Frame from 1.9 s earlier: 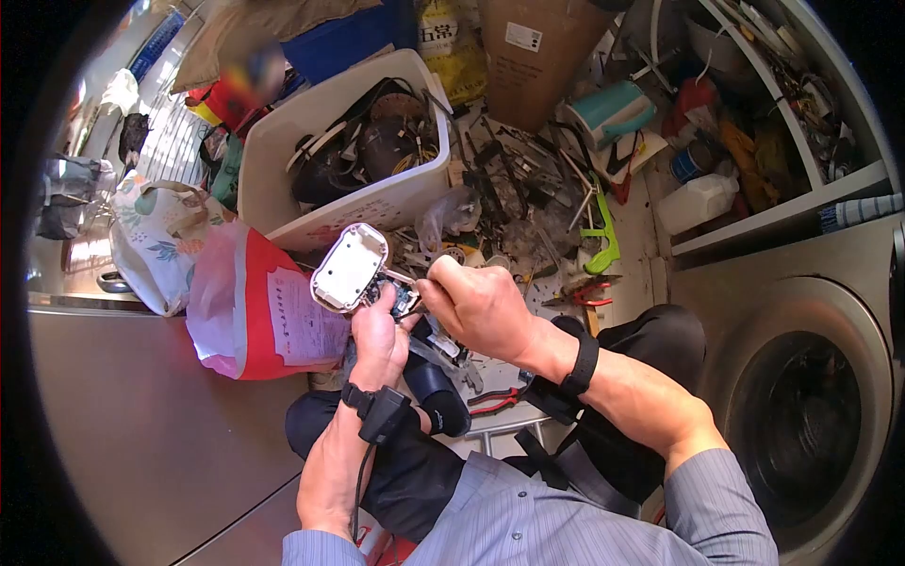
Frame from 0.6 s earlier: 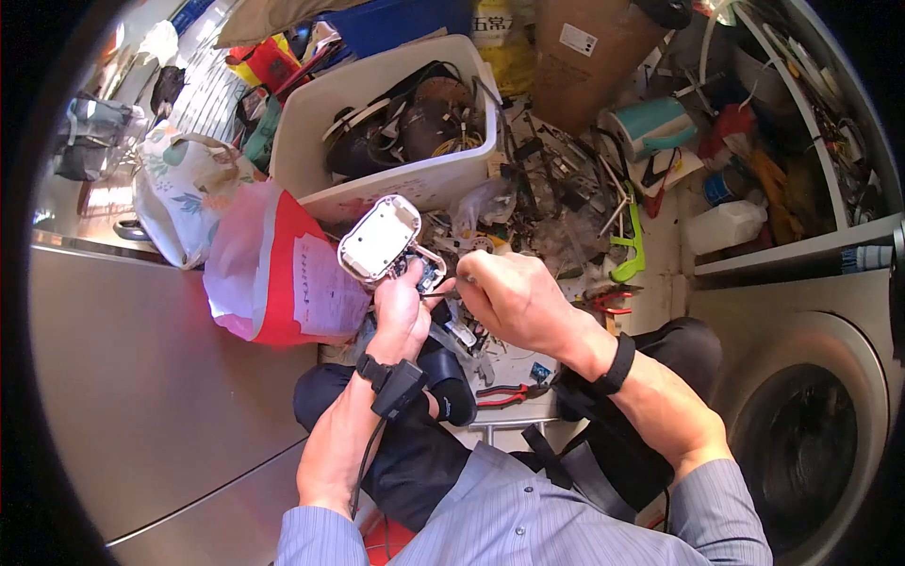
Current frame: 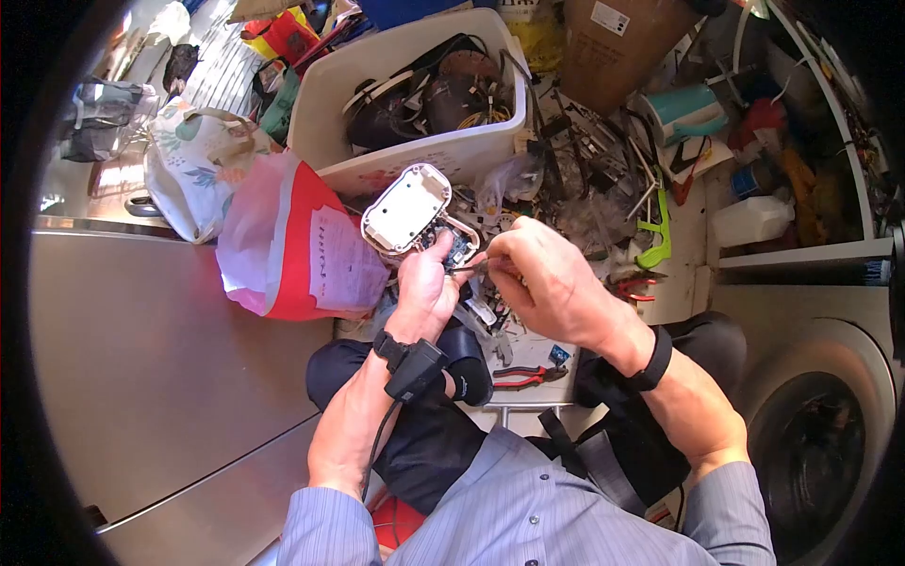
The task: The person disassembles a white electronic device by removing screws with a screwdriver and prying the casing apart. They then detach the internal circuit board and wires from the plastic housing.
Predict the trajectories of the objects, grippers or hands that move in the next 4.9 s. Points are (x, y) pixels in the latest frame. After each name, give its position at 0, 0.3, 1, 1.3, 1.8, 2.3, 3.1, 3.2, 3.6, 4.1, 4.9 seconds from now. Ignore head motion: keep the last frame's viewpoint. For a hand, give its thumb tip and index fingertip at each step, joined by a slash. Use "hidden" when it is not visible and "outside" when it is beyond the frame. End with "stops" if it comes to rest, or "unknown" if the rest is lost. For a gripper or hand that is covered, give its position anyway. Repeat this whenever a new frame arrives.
white electronic device: (417, 218) (421, 218) (425, 221) (424, 220) (431, 221) (435, 222) (442, 229) (443, 229) (440, 224) (435, 221) (412, 217)
red and black screwdriver: (485, 263) (494, 257) (502, 254) (497, 262) (502, 256) (506, 251) (513, 274) (518, 270) (517, 250) (512, 274) (521, 257)
left hand: (442, 231)/(451, 228) (446, 234)/(452, 227) (450, 238)/(458, 232) (450, 237)/(456, 230) (455, 239)/(461, 231) (456, 240)/(464, 233) (466, 248)/(472, 239) (469, 248)/(474, 239) (465, 242)/(472, 236) (464, 241)/(469, 233) (444, 227)/(452, 221)
right hand: (485, 273)/(505, 262) (487, 264)/(509, 254) (491, 255)/(515, 244) (495, 265)/(513, 257) (506, 258)/(503, 244) (503, 257)/(504, 237) (510, 278)/(501, 255) (516, 280)/(504, 257) (521, 261)/(514, 237) (522, 275)/(506, 252) (530, 254)/(533, 242)

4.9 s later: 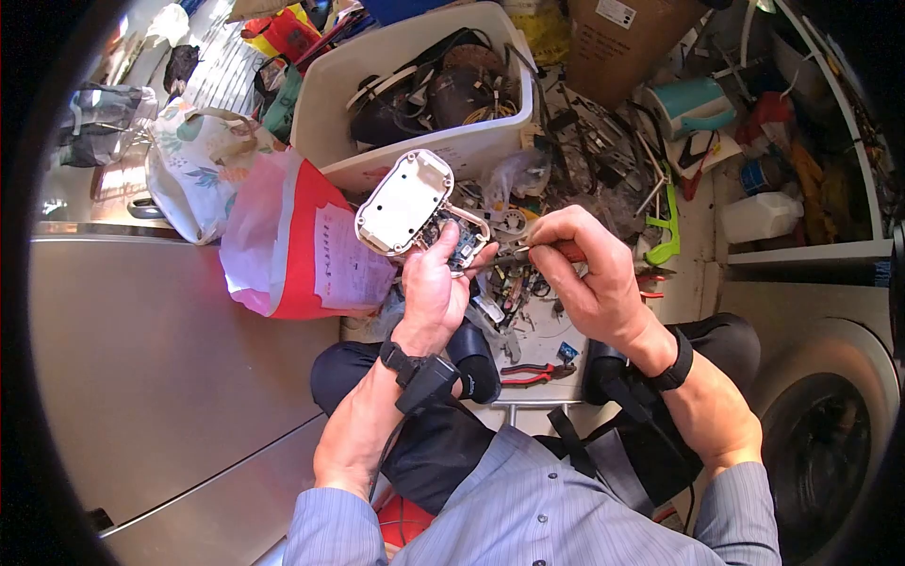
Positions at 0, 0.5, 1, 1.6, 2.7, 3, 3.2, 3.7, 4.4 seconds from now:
red and black screwdriver: (529, 255) (506, 280) (516, 276) (504, 279) (510, 267) (510, 270) (515, 272) (518, 273) (523, 275)
right hand: (539, 252)/(541, 240) (521, 295)/(525, 285) (531, 289)/(537, 277) (513, 286)/(519, 276) (513, 273)/(514, 257) (510, 273)/(512, 252) (524, 285)/(515, 259) (526, 282)/(514, 260) (521, 280)/(522, 258)

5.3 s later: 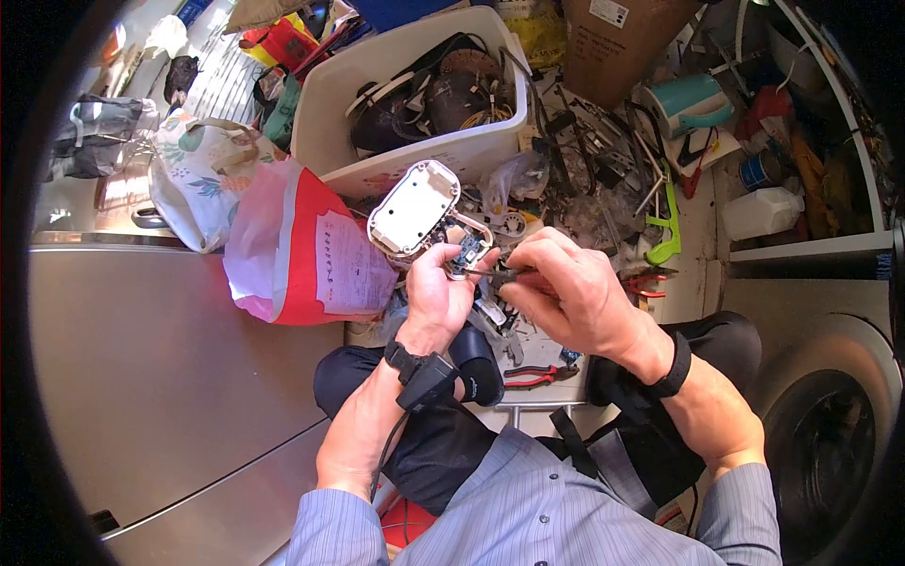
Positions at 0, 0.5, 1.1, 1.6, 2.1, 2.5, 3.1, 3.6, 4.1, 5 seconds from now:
white electronic device: (426, 219) (426, 218) (423, 219) (424, 222) (432, 232) (432, 234) (431, 243) (423, 252) (414, 251) (424, 251)
red and black screwdriver: (512, 276) (542, 251) (569, 220) (551, 244) (544, 249) (538, 252) (538, 261) (520, 275) (520, 264) (514, 279)
left hand: (453, 245)/(462, 238) (460, 243)/(467, 233) (458, 239)/(459, 226) (462, 253)/(454, 232) (471, 264)/(464, 243) (470, 263)/(460, 241) (466, 273)/(470, 252) (464, 280)/(461, 261) (456, 280)/(452, 257) (462, 281)/(459, 262)
right hand: (527, 290)/(516, 267) (559, 250)/(559, 233) (589, 208)/(590, 200) (565, 241)/(571, 228) (552, 255)/(560, 242) (546, 259)/(554, 246) (544, 266)/(555, 252) (528, 293)/(532, 283) (528, 276)/(537, 263) (519, 308)/(524, 288)

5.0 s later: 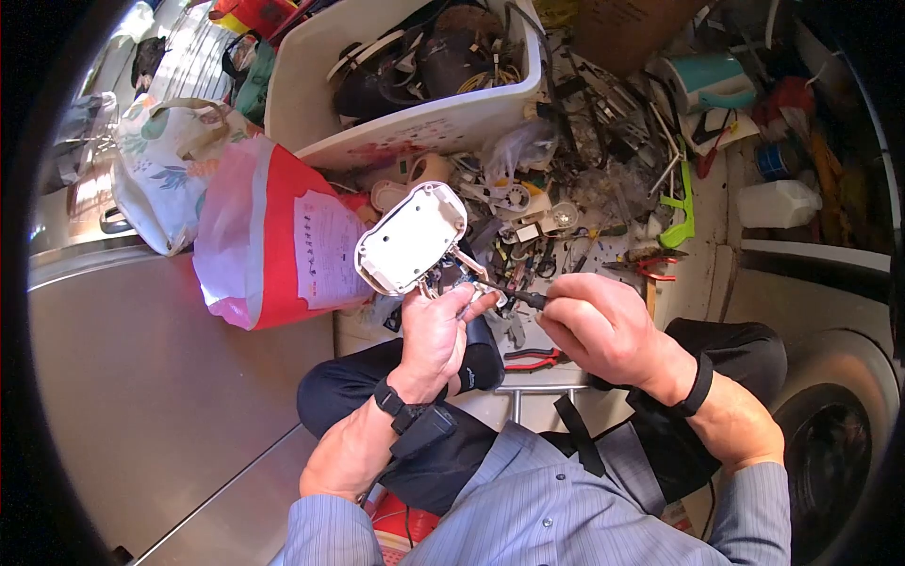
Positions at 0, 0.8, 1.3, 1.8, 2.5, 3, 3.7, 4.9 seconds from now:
white electronic device: (421, 249) (422, 237) (437, 233) (441, 227) (442, 218) (428, 211) stops
red and black screwdriver: (537, 300) (536, 304) (533, 294) (530, 291) (566, 282) (564, 268) (545, 250) (535, 268)
left hand: (468, 285)/(464, 262) (459, 268)/(448, 243) (469, 269)/(467, 252) (470, 265)/(470, 255) (482, 259)/(476, 242) (475, 248)/(468, 233) (472, 249)/(458, 227) (472, 250)/(465, 231)
right hand: (542, 334)/(551, 314) (539, 313)/(535, 293) (557, 312)/(551, 292) (546, 307)/(563, 300) (576, 258)/(583, 253) (551, 268)/(598, 258) (556, 218)/(584, 209) (555, 255)/(571, 247)

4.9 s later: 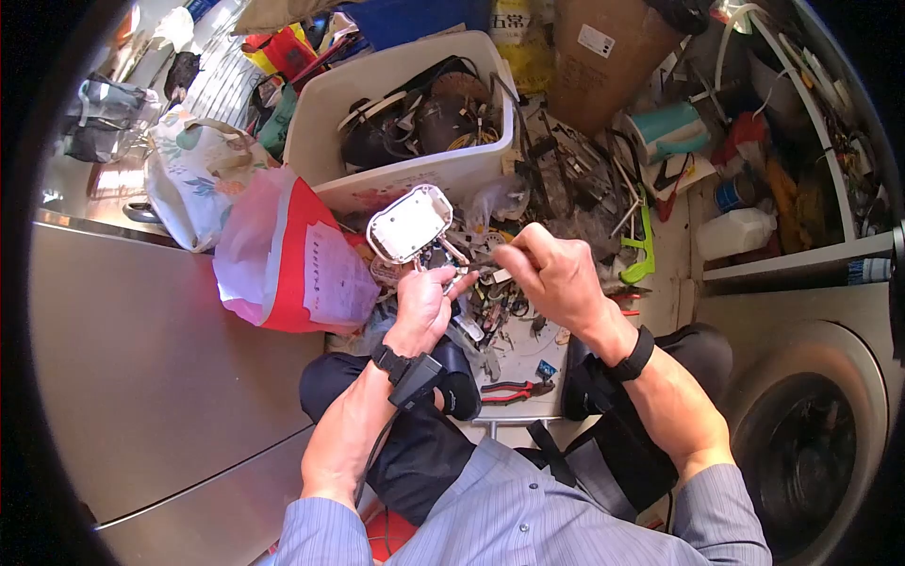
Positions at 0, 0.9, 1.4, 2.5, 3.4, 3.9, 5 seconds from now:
red and black screwdriver: (495, 266) (504, 266) (505, 265) (520, 258) (515, 255) (518, 258) (547, 245)
right hand: (509, 257)/(520, 250) (507, 269)/(514, 252) (524, 264)/(525, 252) (526, 250)/(531, 233) (533, 252)/(524, 234) (525, 253)/(521, 239) (560, 230)/(557, 220)

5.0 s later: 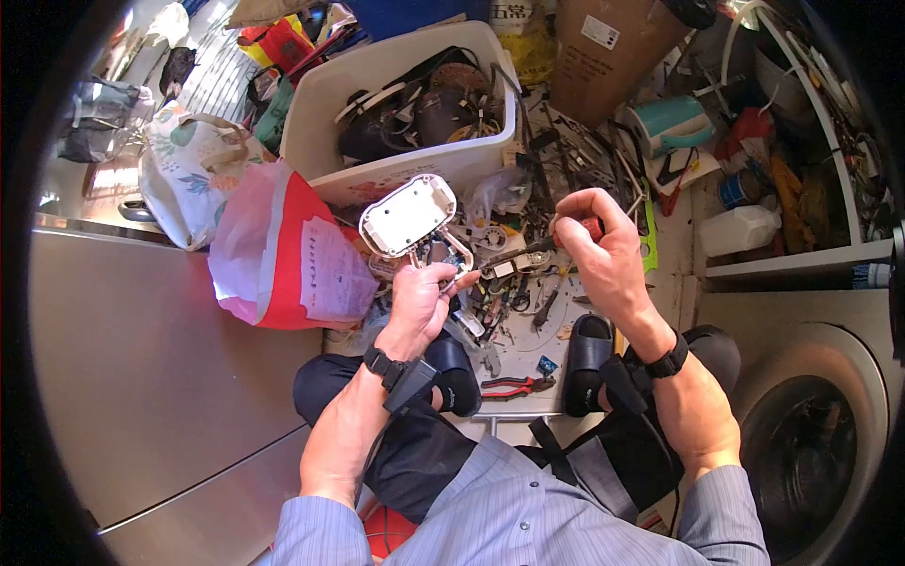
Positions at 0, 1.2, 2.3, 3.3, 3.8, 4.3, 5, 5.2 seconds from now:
white electronic device: (416, 229) (464, 241) (460, 248) (467, 247) (483, 268) (476, 268) (483, 271) (484, 269)
red and black screwdriver: (549, 242) (523, 275) hidden (572, 311) (571, 297) hidden hidden hidden
left hand: (453, 267)/(453, 252) (462, 265)/(483, 238) (459, 265)/(500, 251) (426, 235)/(514, 252) (441, 244)/(526, 279) (435, 245)/(516, 263) (456, 254)/(519, 284) (461, 251)/(520, 284)
right hand: (563, 225)/(559, 215) (502, 270)/(517, 268) (485, 315)/(495, 306) (530, 247)/(521, 267) (549, 220)/(544, 239) (516, 281)/(512, 271) (507, 294)/(511, 290) (510, 295)/(510, 286)

